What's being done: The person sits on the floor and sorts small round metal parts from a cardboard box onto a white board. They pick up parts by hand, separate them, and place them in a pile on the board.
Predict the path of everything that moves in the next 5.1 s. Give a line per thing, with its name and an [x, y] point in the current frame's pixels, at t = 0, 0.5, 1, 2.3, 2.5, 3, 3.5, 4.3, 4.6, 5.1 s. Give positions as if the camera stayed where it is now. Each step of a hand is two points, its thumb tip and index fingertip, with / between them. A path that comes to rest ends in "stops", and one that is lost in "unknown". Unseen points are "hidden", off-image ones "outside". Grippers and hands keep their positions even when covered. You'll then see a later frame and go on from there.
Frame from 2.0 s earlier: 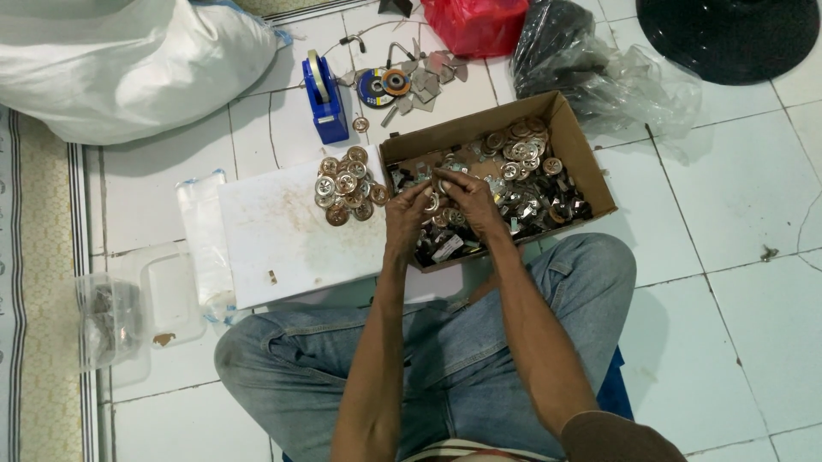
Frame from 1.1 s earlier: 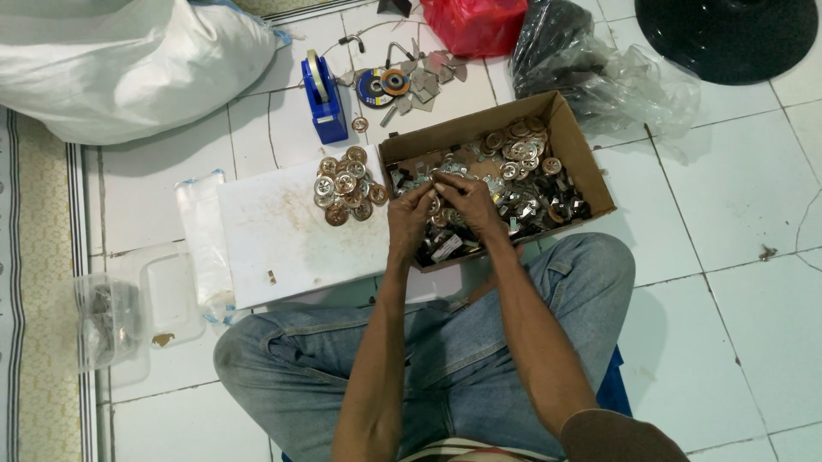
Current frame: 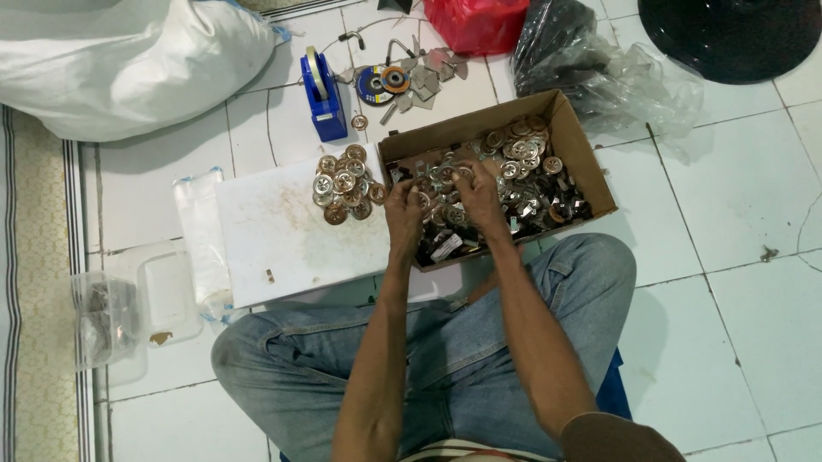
round metal disc: [421, 199] [426, 193] [411, 189] [311, 172] [315, 180] hidden hidden hidden hidden hidden
round metal disc: [461, 176] [449, 176] [426, 187] [329, 167] [336, 172] hidden hidden hidden hidden hidden
round metal disc: hidden hidden hidden hidden hidden hidden hidden [418, 205] [416, 198] [318, 195]
round metal disc: hidden hidden hidden hidden hidden hidden hidden [433, 196] [430, 193] [383, 187]
left hand: [415, 186]/[421, 180] [426, 184]/[423, 178] [410, 183]/[408, 182] [320, 175]/[316, 178] [318, 179]/[316, 177] [312, 197]/[308, 185] [423, 205]/[426, 189] [420, 205]/[424, 195] [422, 192]/[417, 190] [323, 190]/[319, 189]
right hand: [459, 174]/[457, 164] [444, 179]/[436, 169] [429, 188]/[427, 175] [329, 181]/[335, 177] [336, 177]/[334, 168] [353, 172]/[347, 158] [448, 202]/[448, 200] [432, 197]/[428, 191] [424, 197]/[426, 186] [387, 182]/[391, 173]

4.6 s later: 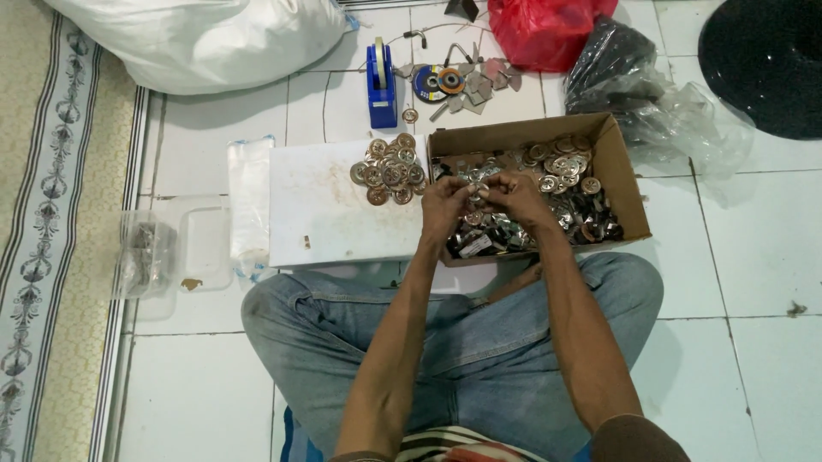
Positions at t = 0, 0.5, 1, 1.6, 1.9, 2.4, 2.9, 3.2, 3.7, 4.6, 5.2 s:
round metal disc: [467, 193] [375, 173] [360, 174] hidden hidden hidden hidden hidden hidden hidden hidden
round metal disc: [483, 190] [436, 177] [409, 161] hidden hidden hidden hidden hidden hidden hidden hidden
round metal disc: hidden hidden hidden hidden hidden [470, 192] [438, 180] [382, 171] [368, 174] hidden hidden
round metal disc: hidden hidden hidden hidden [489, 194] [487, 188] [467, 175] [415, 168] [415, 174] hidden hidden
left hand: [475, 188]/[470, 185] [382, 169]/[377, 168] [357, 182]/[347, 175] [471, 215]/[473, 205] [470, 203]/[468, 194] [473, 193]/[467, 192] [435, 180]/[427, 176] [376, 168]/[371, 163] [365, 178]/[359, 166] [452, 204]/[453, 204] [454, 211]/[457, 218]
right hand: [477, 192]/[479, 182] [441, 173]/[445, 166] [411, 168]/[411, 154] [478, 214]/[476, 206] [479, 201]/[484, 200] [486, 184]/[484, 182] [468, 170]/[469, 170] [414, 162]/[421, 159] [428, 162]/[425, 152] [478, 193]/[472, 180] [478, 194]/[476, 189]

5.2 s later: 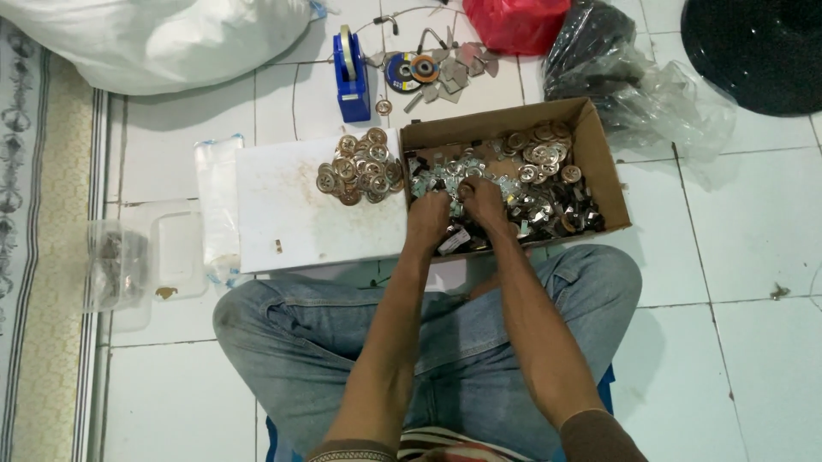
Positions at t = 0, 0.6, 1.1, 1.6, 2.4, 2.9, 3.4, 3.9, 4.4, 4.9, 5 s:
round metal disc: hidden [418, 191] [349, 204] [334, 172] hidden hidden hidden hidden hidden hidden hidden
round metal disc: hidden [437, 185] [377, 190] [356, 159] hidden hidden hidden hidden hidden hidden hidden
left hand: [439, 207]/[441, 214] [420, 184]/[419, 184] [340, 204]/[344, 205] [328, 182]/[324, 172] [340, 194]/[329, 177] [329, 199]/[323, 183] [293, 211]/[296, 237] [378, 216]/[374, 229] [435, 230]/[438, 230] stops
right hand: [463, 188]/[460, 183] [434, 185]/[443, 172] [381, 188]/[391, 182] [359, 152]/[366, 143] [360, 180]/[355, 166] [371, 174]/[368, 159] [379, 180]/[383, 176] [452, 190]/[453, 182] [482, 177]/[488, 173] [485, 170]/[484, 161] [503, 162]/[509, 151]

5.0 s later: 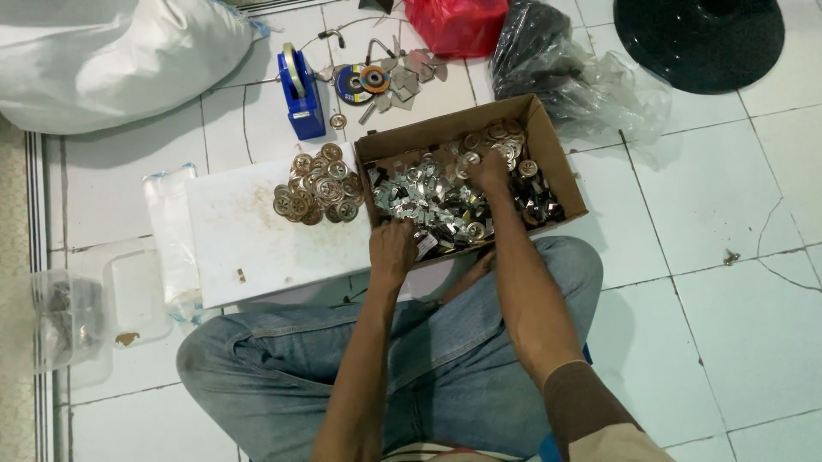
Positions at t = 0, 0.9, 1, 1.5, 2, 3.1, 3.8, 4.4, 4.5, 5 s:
round metal disc: hidden [407, 205] [406, 204] [394, 197] [327, 191] hidden hidden hidden hidden hidden
round metal disc: [470, 160] [416, 195] [419, 191] [410, 192] [349, 184] hidden hidden hidden hidden hidden
round metal disc: hidden hidden hidden hidden hidden hidden [433, 187] [417, 191] [418, 191] [389, 197]
round metal disc: hidden hidden hidden hidden hidden hidden [448, 176] [443, 184] [449, 178] [410, 185]
left hand: [407, 241]/[408, 238] [411, 205]/[408, 198] [408, 198]/[401, 198] [396, 191]/[384, 190] [332, 189]/[319, 184] [416, 212]/[422, 200] [438, 188]/[427, 182] [418, 193]/[415, 190] [416, 192]/[412, 189] [382, 197]/[381, 194]
right hand: [466, 165]/[471, 153] [407, 200]/[420, 203] [414, 193]/[423, 197] [409, 198]/[414, 192] [345, 186]/[360, 179] [498, 178]/[519, 167] [442, 177]/[447, 169] [455, 176]/[457, 174] [455, 173]/[459, 172] [414, 183]/[422, 179]

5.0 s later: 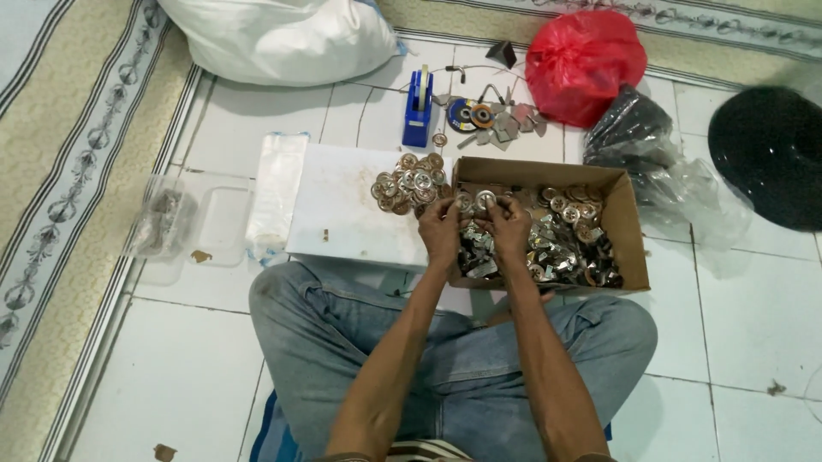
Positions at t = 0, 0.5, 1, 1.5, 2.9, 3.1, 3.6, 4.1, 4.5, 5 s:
round metal disc: [464, 204] [398, 192] hidden hidden hidden hidden hidden hidden hidden hidden
round metal disc: [485, 200] [415, 181] hidden hidden hidden hidden hidden hidden hidden hidden
clear plastic bag: [276, 194] [276, 194] [276, 194] [276, 194] [276, 194] [269, 192] [265, 185] [259, 181] [369, 176] [417, 200]
left hand: [459, 201]/[457, 199] [391, 196]/[389, 187] [387, 200]/[380, 196] [375, 199]/[363, 190] [231, 264]/[237, 266] [253, 256]/[262, 262] [222, 235]/[222, 237] [258, 230]/[230, 203] [321, 214]/[313, 208] [347, 205]/[342, 205]
right hand: [491, 198]/[496, 198] [419, 181]/[424, 171] [415, 189]/[418, 175] [418, 184]/[419, 173] [244, 272]/[263, 263] [255, 267]/[269, 260] [240, 242]/[250, 214] [248, 188]/[249, 188] [402, 150]/[404, 147] [477, 190]/[479, 183]

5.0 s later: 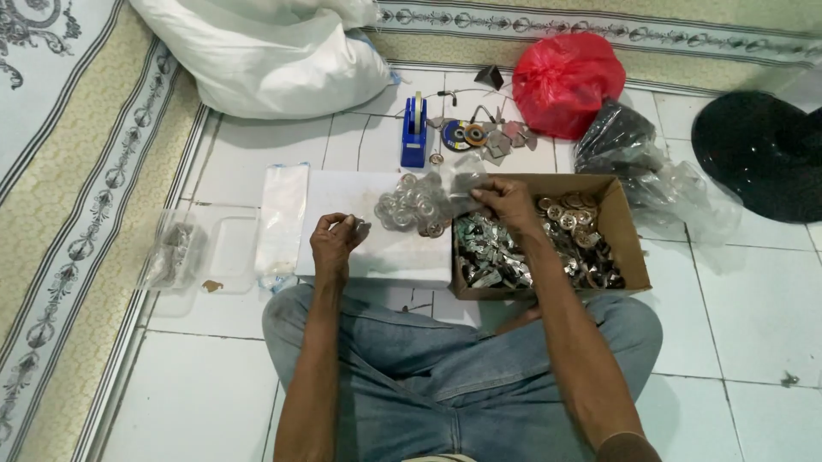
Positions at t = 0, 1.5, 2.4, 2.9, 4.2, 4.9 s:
clear plastic bag: [417, 209] [353, 223] [350, 214] [338, 224] [360, 220] [354, 222]
left hand: [352, 216]/[347, 217] [374, 263]/[334, 253] [361, 245]/[362, 242] [368, 258]/[370, 256] [366, 206]/[362, 208] [388, 204]/[388, 202]
right hand: [474, 193]/[476, 187] [388, 253]/[378, 241] [387, 277]/[370, 252] [379, 267]/[366, 230] [422, 208]/[427, 196] [405, 213]/[410, 208]

